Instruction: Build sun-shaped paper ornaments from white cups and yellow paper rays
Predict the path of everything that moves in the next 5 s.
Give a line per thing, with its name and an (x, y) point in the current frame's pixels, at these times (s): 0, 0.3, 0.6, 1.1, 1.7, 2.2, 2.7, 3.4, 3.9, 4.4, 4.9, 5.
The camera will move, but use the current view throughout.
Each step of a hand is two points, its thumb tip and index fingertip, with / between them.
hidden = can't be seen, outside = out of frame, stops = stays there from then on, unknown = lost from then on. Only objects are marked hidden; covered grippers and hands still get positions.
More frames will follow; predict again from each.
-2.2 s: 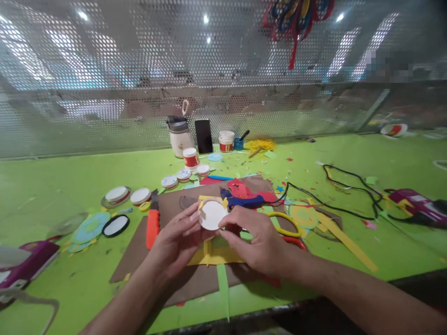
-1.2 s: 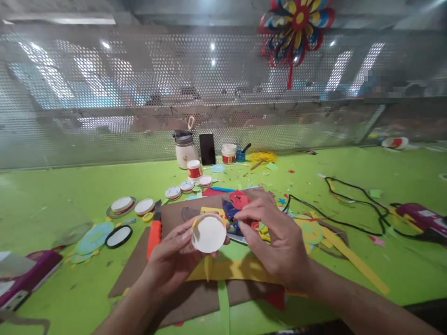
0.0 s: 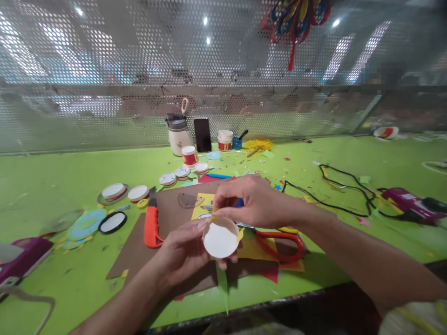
left hand: (208, 225)/(231, 229) (209, 221)/(229, 225) (209, 218)/(226, 222) (209, 217)/(226, 222) stops

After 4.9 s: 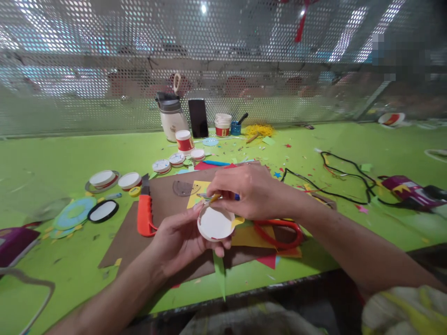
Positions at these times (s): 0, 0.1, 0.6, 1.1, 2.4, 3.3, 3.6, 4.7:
shallow white paper cup with yellow rays: (216, 222) (215, 222) (208, 215) (211, 219) (206, 210) (201, 210) (200, 211) (193, 211)
left hand: (205, 205)/(225, 216) (205, 205)/(224, 215) (200, 199)/(222, 206) (201, 204)/(216, 206) (212, 209)/(211, 198) (206, 206)/(208, 205) (206, 205)/(206, 205) (205, 200)/(200, 201)
right hand: (217, 202)/(214, 203) (217, 200)/(213, 203) (227, 170)/(229, 174) (217, 198)/(212, 197) (214, 200)/(216, 203) (215, 209)/(214, 212) (214, 210)/(212, 212) (224, 190)/(221, 190)

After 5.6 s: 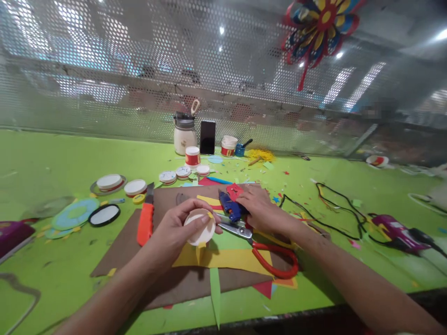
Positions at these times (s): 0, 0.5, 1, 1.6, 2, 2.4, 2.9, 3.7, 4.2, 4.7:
shallow white paper cup with yellow rays: (200, 226) (198, 221) (195, 218) (198, 219) (199, 220) (199, 220) (199, 222) (198, 222) stops
blue hot glue gun: (231, 207) (233, 203) (253, 191) (243, 207) (244, 210) (242, 216) (240, 217) (241, 219) (243, 220) (253, 205)
left hand: (213, 216)/(211, 215) (207, 214)/(206, 211) (204, 211)/(200, 205) (207, 207)/(204, 209) (208, 207)/(205, 209) (209, 208)/(205, 208) (208, 210)/(203, 208) stops
right hand: (246, 214)/(237, 207) (248, 211)/(236, 202) (256, 207)/(251, 201) (252, 220)/(249, 218) (251, 222)/(246, 219) (256, 227)/(239, 219) (253, 230)/(236, 214) (252, 233)/(236, 216) (256, 234)/(240, 220) (258, 217)/(246, 200)

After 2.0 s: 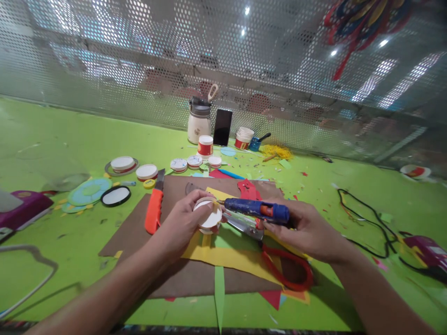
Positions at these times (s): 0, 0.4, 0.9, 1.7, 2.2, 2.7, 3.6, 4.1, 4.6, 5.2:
blue hot glue gun: (258, 209) (255, 216) (253, 216) (253, 218) (255, 219) (266, 205) (250, 202) (258, 199) stops
right hand: (265, 224)/(259, 220) (271, 230)/(253, 219) (267, 233)/(250, 213) (266, 236)/(251, 215) (270, 238)/(255, 221) (273, 219)/(263, 199) (259, 203)/(249, 196) (220, 207)/(218, 207) (220, 208)/(219, 209) (206, 230)/(214, 218)

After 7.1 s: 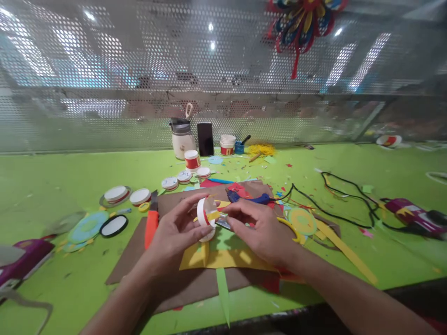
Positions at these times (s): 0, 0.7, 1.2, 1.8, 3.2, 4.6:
shallow white paper cup with yellow rays: (207, 212) (208, 211) (204, 211) (207, 211) (208, 220) (190, 205)
left hand: (215, 226)/(209, 198) (215, 223)/(205, 200) (214, 223)/(201, 204) (214, 223)/(205, 200) (196, 229)/(207, 211) (177, 203)/(192, 190)
right hand: (228, 220)/(220, 216) (225, 238)/(206, 217) (225, 243)/(206, 213) (226, 240)/(210, 214) (248, 219)/(231, 191) (230, 212)/(224, 213)

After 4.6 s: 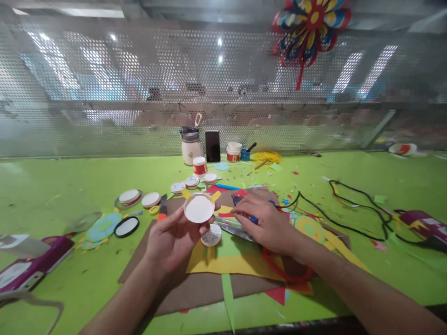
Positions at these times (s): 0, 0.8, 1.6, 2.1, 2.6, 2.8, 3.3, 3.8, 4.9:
shallow white paper cup with yellow rays: (199, 208) (200, 207) (190, 200) (197, 205) (196, 202) (195, 202) (195, 201) (186, 200) (189, 201)
left hand: (187, 206)/(201, 195) (188, 207)/(200, 197) (178, 199)/(186, 185) (184, 203)/(194, 193) (184, 200)/(192, 193) (182, 202)/(187, 195) (181, 202)/(188, 194) (175, 201)/(178, 197) (175, 200)/(179, 195)
right hand: (237, 216)/(231, 218) (237, 219)/(231, 221) (231, 229)/(229, 230) (227, 225)/(225, 224) (217, 238)/(211, 213) (210, 251)/(206, 220) (211, 249)/(204, 219) (222, 242)/(213, 209) (221, 234)/(214, 210)

